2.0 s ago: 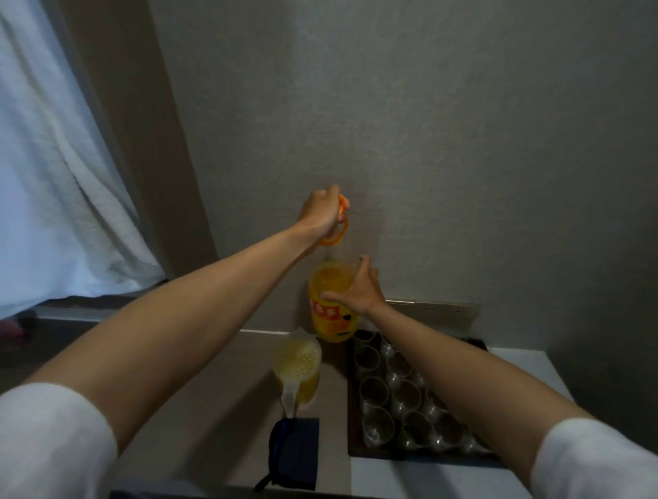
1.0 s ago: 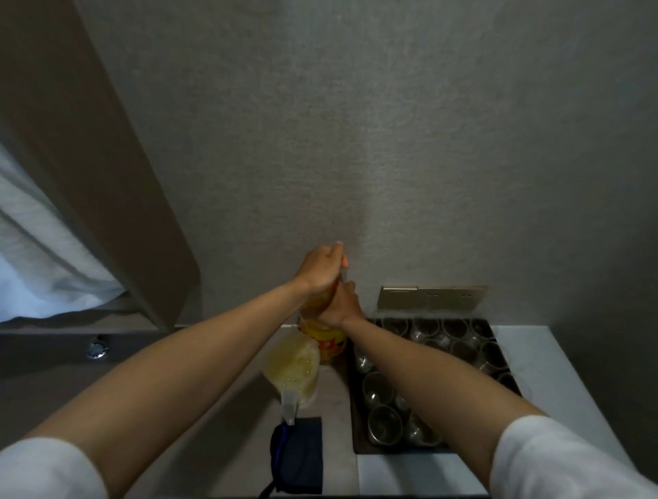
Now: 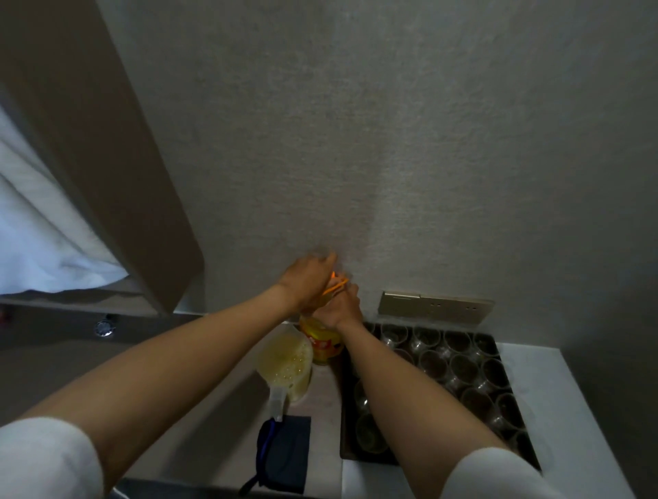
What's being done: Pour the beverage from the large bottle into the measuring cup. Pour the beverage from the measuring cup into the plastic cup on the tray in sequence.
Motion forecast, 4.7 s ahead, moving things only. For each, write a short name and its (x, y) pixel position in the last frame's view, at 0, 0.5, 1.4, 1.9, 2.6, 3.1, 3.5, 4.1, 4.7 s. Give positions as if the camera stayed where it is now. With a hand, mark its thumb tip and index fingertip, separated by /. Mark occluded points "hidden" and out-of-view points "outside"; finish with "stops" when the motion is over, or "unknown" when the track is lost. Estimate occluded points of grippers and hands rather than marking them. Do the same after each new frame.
clear measuring jug: (285, 365) (285, 365) (285, 365) (285, 365) (291, 370) (297, 378) (294, 374) (350, 379) (414, 386)
left hand: (333, 279)/(327, 260) (329, 266)/(317, 266) (327, 278)/(332, 263) (304, 303)/(302, 278) (252, 380)/(313, 349) (272, 390)/(316, 351) (276, 399)/(308, 332) (332, 410)/(372, 327) (380, 440)/(368, 359)
right hand: (301, 312)/(333, 282) (324, 294)/(339, 294) (300, 315)/(335, 276) (294, 333)/(353, 311) (261, 384)/(277, 382) (297, 393)/(296, 395) (307, 379)/(305, 384) (383, 374)/(372, 387) (465, 394)/(455, 406)

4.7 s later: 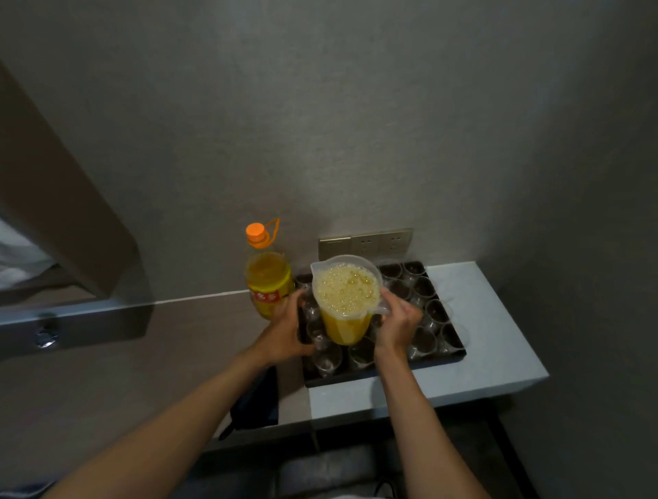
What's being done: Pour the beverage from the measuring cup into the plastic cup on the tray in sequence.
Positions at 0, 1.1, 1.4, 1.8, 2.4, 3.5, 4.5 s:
clear measuring jug: (347, 299) (363, 298) (365, 296) (357, 287) (344, 273) (342, 284) (339, 281)
small clear plastic cup: (327, 358) (326, 353) (322, 353) (301, 316) (278, 287) (284, 287) (286, 300)
left hand: (326, 349)/(308, 291) (335, 365)/(326, 339) (335, 367)/(320, 345) (320, 329)/(298, 306) (296, 284)/(270, 257) (301, 291)/(275, 265) (302, 306)/(276, 284)
right hand: (383, 292)/(374, 299) (400, 291)/(392, 300) (401, 288)/(393, 296) (395, 276)/(384, 282) (382, 244)/(374, 256) (363, 239)/(360, 262) (361, 235)/(363, 259)

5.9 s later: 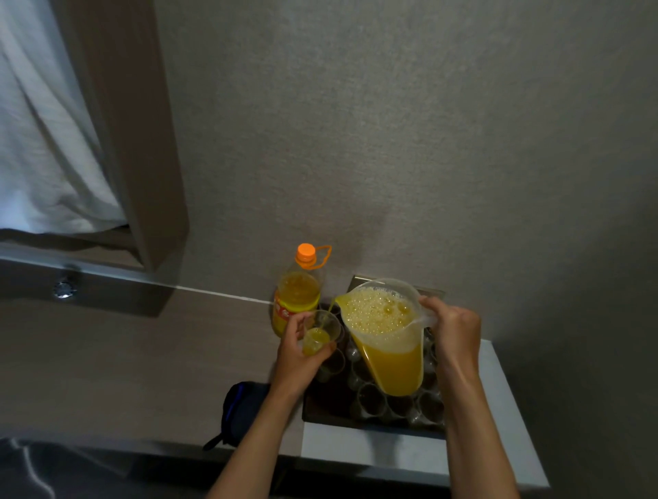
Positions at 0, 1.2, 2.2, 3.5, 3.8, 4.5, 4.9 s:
right hand: (419, 296)/(420, 321) (412, 299)/(412, 324) (408, 301)/(407, 324) (407, 301)/(407, 326) (409, 300)/(408, 326) (410, 303)/(409, 327) (413, 304)/(413, 331)

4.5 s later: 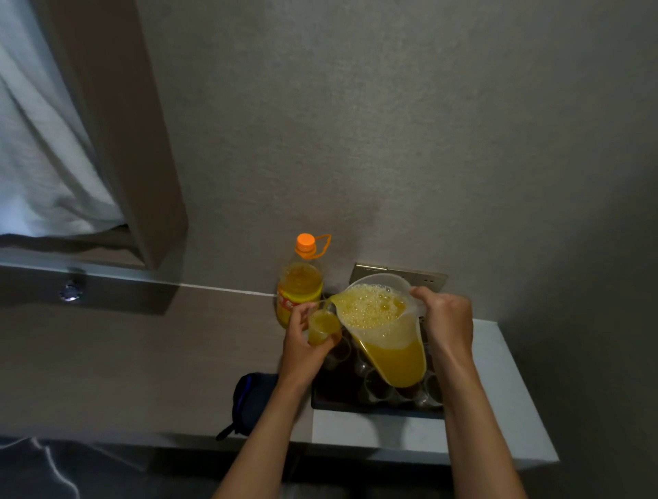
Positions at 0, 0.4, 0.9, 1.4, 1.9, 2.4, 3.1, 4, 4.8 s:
clear measuring jug: (383, 328) (387, 330) (388, 332) (388, 334) (389, 335) (390, 334) (386, 341) (404, 325) (414, 314)
small clear plastic cup: (324, 322) (324, 324) (326, 326) (327, 328) (326, 328) (326, 326) (327, 329) (330, 350) (337, 371)
left hand: (342, 334)/(320, 305) (341, 337)/(321, 309) (343, 339)/(321, 309) (347, 339)/(323, 310) (344, 339)/(320, 309) (343, 337)/(319, 307) (345, 340)/(321, 310) (342, 363)/(321, 339) (345, 393)/(323, 370)
right hand: (411, 285)/(411, 310) (414, 286)/(415, 313) (416, 289)/(417, 316) (414, 290)/(413, 316) (415, 290)/(416, 318) (416, 289)/(417, 315) (413, 298)/(411, 323) (451, 308)/(445, 317) (456, 300)/(446, 310)

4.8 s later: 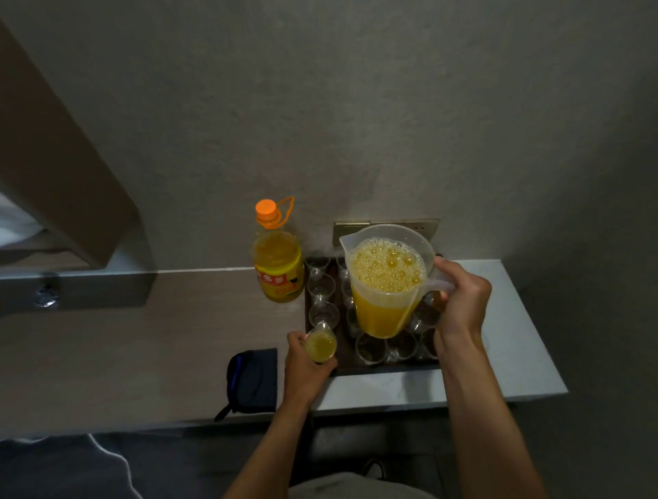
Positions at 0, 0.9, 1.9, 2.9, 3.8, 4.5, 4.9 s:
clear measuring jug: (387, 280) (400, 283) (429, 299) (453, 292) (417, 294) (365, 290) (365, 296)
small clear plastic cup: (371, 349) (371, 349) (371, 349) (370, 346) (340, 309) (294, 285) (295, 289)
left hand: (335, 362)/(310, 342) (339, 366)/(316, 343) (373, 368)/(346, 332) (386, 359)/(363, 330) (363, 319)/(327, 286) (311, 293)/(281, 270) (317, 296)/(284, 270)
right hand: (435, 257)/(423, 272) (448, 264)/(436, 271) (477, 277)/(467, 288) (502, 271)/(496, 281) (459, 259)/(456, 274) (401, 237)/(394, 254) (388, 237)/(386, 260)

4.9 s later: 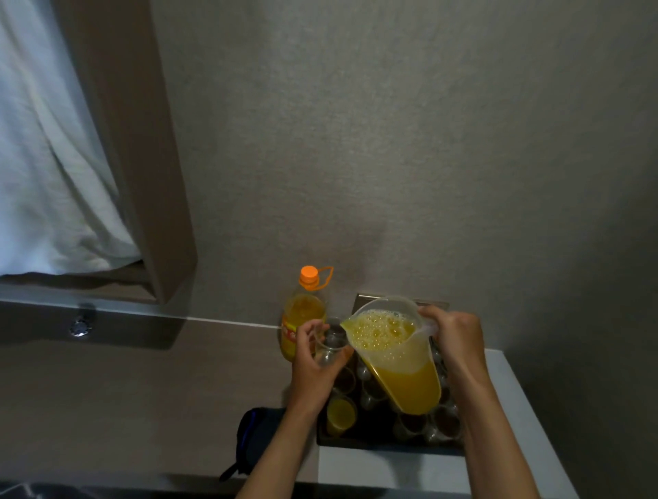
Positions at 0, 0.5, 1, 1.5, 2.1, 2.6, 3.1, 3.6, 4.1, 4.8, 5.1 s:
clear measuring jug: (396, 353) (398, 355) (395, 353) (395, 353) (397, 356) (397, 359) (399, 362) (398, 366) (397, 367) (398, 372) (400, 374)
small clear plastic cup: (331, 343) (332, 345) (327, 355) (328, 360) (328, 362) (329, 364) (331, 363) (329, 364) stops
left hand: (352, 350)/(325, 324) (355, 355)/(330, 328) (351, 363)/(325, 337) (350, 368)/(324, 343) (349, 371)/(325, 341) (352, 373)/(329, 344) (353, 373)/(328, 344) (351, 374)/(327, 345) (350, 376)/(324, 347) stops
right hand: (418, 306)/(415, 325) (413, 306)/(419, 331) (413, 306)/(413, 327) (412, 306)/(417, 328) (414, 309)/(419, 333) (418, 311)/(419, 336) (418, 314)/(425, 344) (415, 317)/(423, 346) (413, 318)/(416, 341) (419, 321)/(428, 353) (417, 324)/(427, 356)

